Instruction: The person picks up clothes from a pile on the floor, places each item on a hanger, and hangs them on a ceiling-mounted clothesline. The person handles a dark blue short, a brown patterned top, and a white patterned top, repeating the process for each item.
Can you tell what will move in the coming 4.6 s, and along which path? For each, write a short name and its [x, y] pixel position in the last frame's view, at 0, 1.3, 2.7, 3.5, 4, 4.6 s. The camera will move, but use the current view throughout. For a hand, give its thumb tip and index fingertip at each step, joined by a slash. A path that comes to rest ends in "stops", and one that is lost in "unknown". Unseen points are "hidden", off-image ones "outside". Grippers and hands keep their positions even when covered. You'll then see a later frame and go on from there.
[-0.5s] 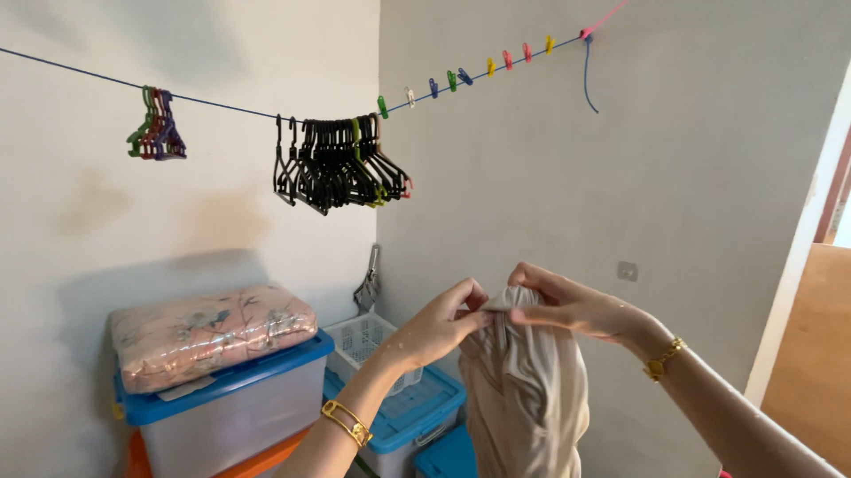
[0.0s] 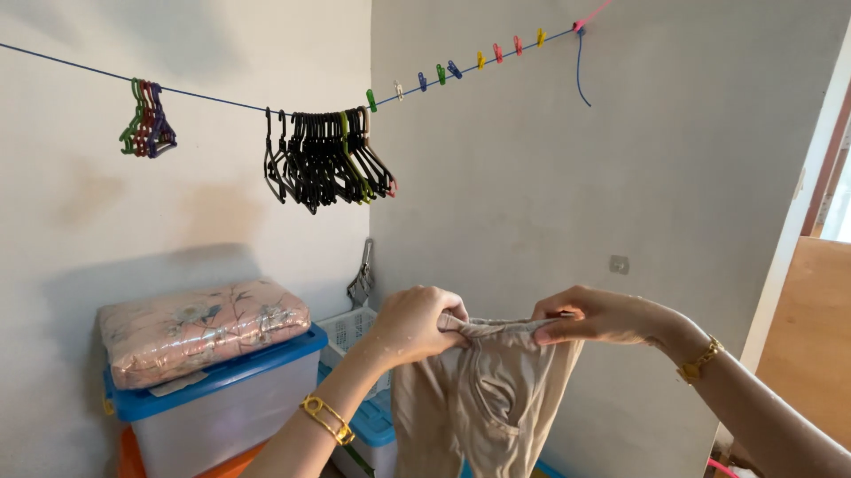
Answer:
beige trousers: [481, 396] [456, 410] [502, 395] [484, 388] [456, 392] [480, 395]
left hand: [466, 339]/[461, 330] [483, 351]/[461, 338] [496, 305]/[458, 308] [447, 322]/[449, 309] [499, 315]/[487, 298] [436, 382]/[422, 352]
right hand: [533, 341]/[539, 342] [499, 317]/[508, 327] [489, 289]/[490, 311] [475, 289]/[476, 307] [488, 330]/[469, 304] [526, 303]/[526, 320]

